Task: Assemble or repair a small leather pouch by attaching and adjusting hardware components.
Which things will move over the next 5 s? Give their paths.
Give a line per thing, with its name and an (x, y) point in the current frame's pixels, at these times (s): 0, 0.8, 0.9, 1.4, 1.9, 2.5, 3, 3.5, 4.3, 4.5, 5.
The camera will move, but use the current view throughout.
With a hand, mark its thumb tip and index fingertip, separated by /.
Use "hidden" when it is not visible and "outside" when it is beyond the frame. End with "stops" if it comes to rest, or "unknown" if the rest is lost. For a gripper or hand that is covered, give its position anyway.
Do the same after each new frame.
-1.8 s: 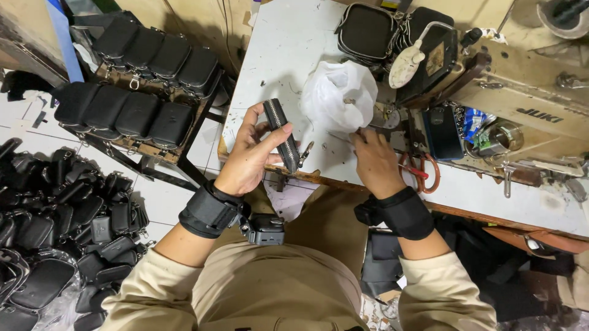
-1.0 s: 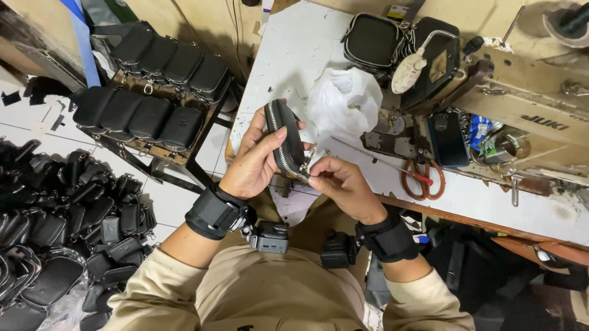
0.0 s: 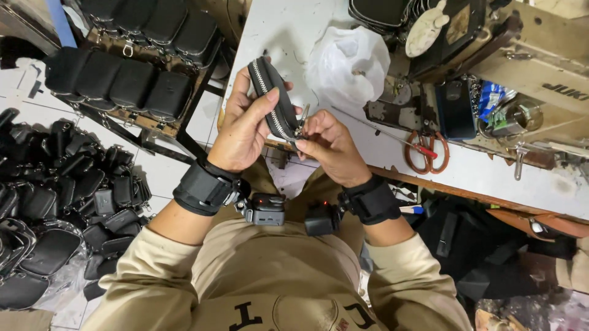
black leather zip pouch: (274, 101) (298, 123) (301, 126) (305, 122) (300, 123) (295, 130) (294, 143) (300, 148) (287, 135) (290, 137) (297, 136)
left hand: (275, 95)/(269, 71) (311, 160)/(294, 80) (310, 162)/(299, 83) (312, 156)/(301, 76) (303, 158)/(300, 90) (299, 109)/(295, 96) (311, 123)/(310, 115) (310, 126)/(309, 130) (289, 95)/(290, 96) (294, 97)/(297, 94) (303, 106)/(307, 97)
right hand: (297, 143)/(310, 134) (307, 122)/(316, 93) (310, 129)/(319, 98) (309, 129)/(320, 104) (298, 126)/(309, 103) (295, 136)/(306, 109) (311, 113)/(305, 98) (314, 119)/(312, 121) (339, 126)/(339, 117) (338, 121)/(337, 120) (328, 124)/(329, 117)

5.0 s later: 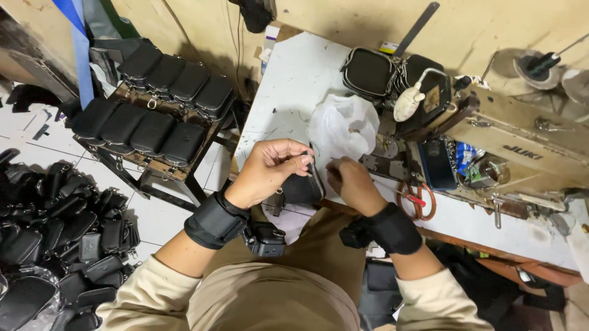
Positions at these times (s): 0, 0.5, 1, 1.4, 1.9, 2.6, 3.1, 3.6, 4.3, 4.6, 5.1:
black leather zip pouch: (303, 184) (313, 191) (310, 196) (309, 198) (310, 196) (311, 197) (318, 205) (318, 204) (319, 176) (321, 177) (324, 179)
left hand: (309, 159)/(312, 152) (328, 171)/(332, 162) (328, 176)/(331, 167) (327, 178)/(329, 168) (326, 176)/(327, 167) (317, 168)/(320, 171) (319, 178)/(320, 184) (321, 183)/(320, 189) (312, 161)/(314, 170) (314, 159)/(314, 168) (317, 159)/(316, 173)
right hand: (326, 176)/(326, 169) (334, 162)/(335, 153) (334, 166)/(330, 158) (332, 166)/(330, 158) (329, 170)/(325, 161) (327, 170)/(318, 174) (327, 187)/(334, 191) (324, 194)/(331, 200) (314, 180)/(326, 172) (315, 178)/(324, 168) (321, 177)/(324, 171)

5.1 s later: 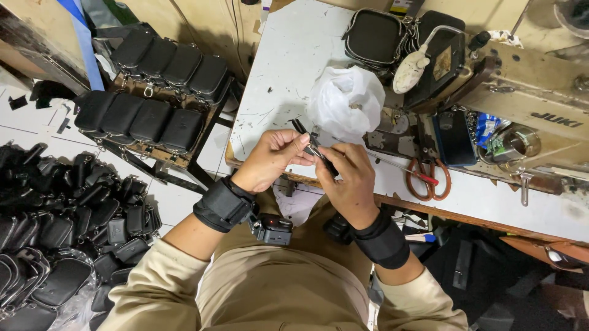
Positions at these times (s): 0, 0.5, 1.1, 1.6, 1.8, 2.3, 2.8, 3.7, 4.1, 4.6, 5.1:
black leather zip pouch: (320, 157) (322, 159) (320, 155) (312, 142) (314, 139) (307, 159) (299, 156) (298, 166) (304, 170) (300, 162) (302, 153)
long red-handled screwdriver: (387, 161) (387, 161) (387, 161) (387, 161) (387, 161) (387, 161) (386, 155) (371, 166) (384, 167) (379, 171) (376, 172)
left hand: (312, 136)/(313, 151) (314, 139)/(316, 152) (318, 144)/(319, 149) (324, 152)/(322, 153) (321, 155)/(320, 156) (304, 141)/(309, 142) (297, 133)/(301, 137) (301, 143)/(305, 148) (308, 148)/(309, 155) (304, 132)/(307, 137) (314, 189)/(306, 142)
right hand: (316, 155)/(319, 149) (319, 157)/(321, 151) (318, 155)/(321, 150) (318, 157)/(321, 152) (315, 159)/(320, 156) (333, 150)/(341, 143) (353, 147)/(349, 142) (327, 151)/(321, 152) (310, 165)/(327, 164) (301, 178)/(325, 181) (310, 173)/(328, 178)

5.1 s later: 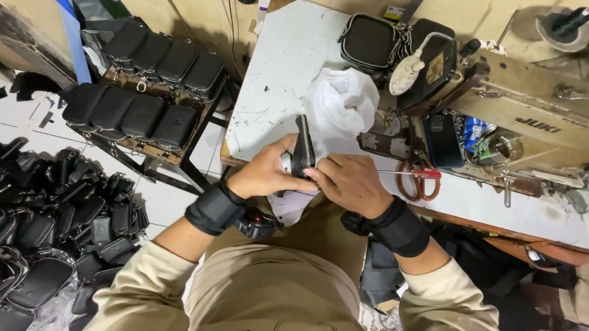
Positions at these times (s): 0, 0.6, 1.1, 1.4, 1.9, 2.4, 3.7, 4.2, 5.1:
black leather zip pouch: (303, 152) (296, 144) (296, 143) (307, 158) (310, 170) (309, 174) (305, 168) (290, 161) (281, 160)
long red-handled screwdriver: (379, 171) (382, 161) (382, 156) (389, 171) (389, 171) (389, 171) (389, 171) (367, 162) (371, 180)
left hand: (314, 188)/(306, 142) (308, 176)/(306, 130) (305, 175)/(304, 128) (302, 180)/(317, 138) (304, 185)/(320, 151) (311, 190)/(325, 153) (295, 185)/(317, 146) (278, 177)/(303, 142) (252, 162)/(293, 144)
right hand: (310, 172)/(328, 177) (327, 153)/(337, 168) (346, 144)/(332, 135) (316, 138)/(320, 126) (319, 160)/(324, 148) (318, 165)/(324, 161) (337, 170)/(338, 141) (385, 174)/(376, 164) (404, 184)/(381, 176)

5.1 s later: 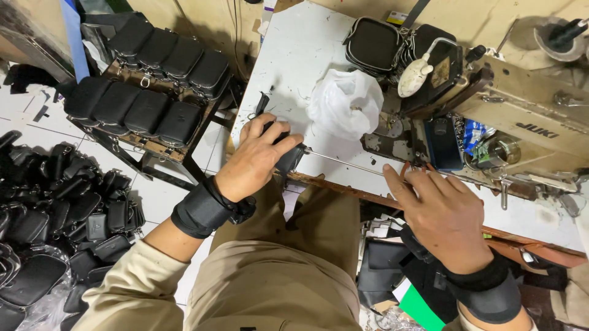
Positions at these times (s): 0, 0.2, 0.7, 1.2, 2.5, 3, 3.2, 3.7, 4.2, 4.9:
black leather zip pouch: (288, 154) (289, 158) (296, 165) (290, 157) (298, 159) (297, 157) (302, 165) (304, 164) (302, 163) (312, 164)
long red-handled screwdriver: (379, 173) (390, 180) (390, 176) (402, 180) (403, 181) (406, 179) (398, 182) (410, 178) (410, 183) (342, 166)
left hand: (259, 156)/(300, 139) (263, 159)/(302, 142) (273, 174)/(308, 146) (280, 173)/(302, 138) (292, 177)/(310, 138) (293, 177)/(307, 136) (298, 185)/(316, 145) (308, 185)/(322, 143) (301, 182)/(319, 143) (318, 192)/(324, 144)
right hand: (410, 178)/(387, 170) (403, 187)/(383, 172) (399, 182)/(377, 165) (426, 185)/(401, 173) (414, 185)/(395, 171) (413, 180)/(398, 169) (400, 182)/(389, 175) (424, 180)/(407, 180) (420, 183)/(405, 177) (325, 186)/(340, 143)

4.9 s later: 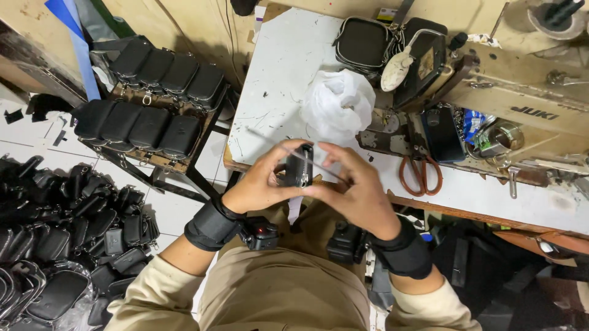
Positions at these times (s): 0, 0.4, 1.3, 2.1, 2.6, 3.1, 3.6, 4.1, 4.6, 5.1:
black leather zip pouch: (298, 166) (302, 166) (305, 165) (306, 173) (302, 176) (301, 175) (302, 178) (284, 168) (286, 172) (290, 176)
long red-handled screwdriver: (318, 166) (316, 165) (336, 149) (330, 148) (311, 176) (295, 186) (295, 194) (362, 169) (371, 187) (360, 188)
left hand: (307, 194)/(309, 145) (302, 186)/(312, 148) (306, 188)/(317, 151) (309, 193)/(315, 161) (312, 189)/(317, 158) (313, 189)/(317, 157) (314, 186)/(317, 154) (291, 186)/(296, 151) (288, 188)/(299, 156) (289, 186)/(307, 158)
right hand: (311, 187)/(323, 143) (303, 181)/(315, 138) (324, 147)/(326, 130) (312, 159)/(311, 158) (305, 171)/(311, 163) (309, 171)/(310, 160) (306, 169)/(304, 158) (369, 180)/(365, 174) (396, 199)/(373, 180) (358, 187)/(350, 176)

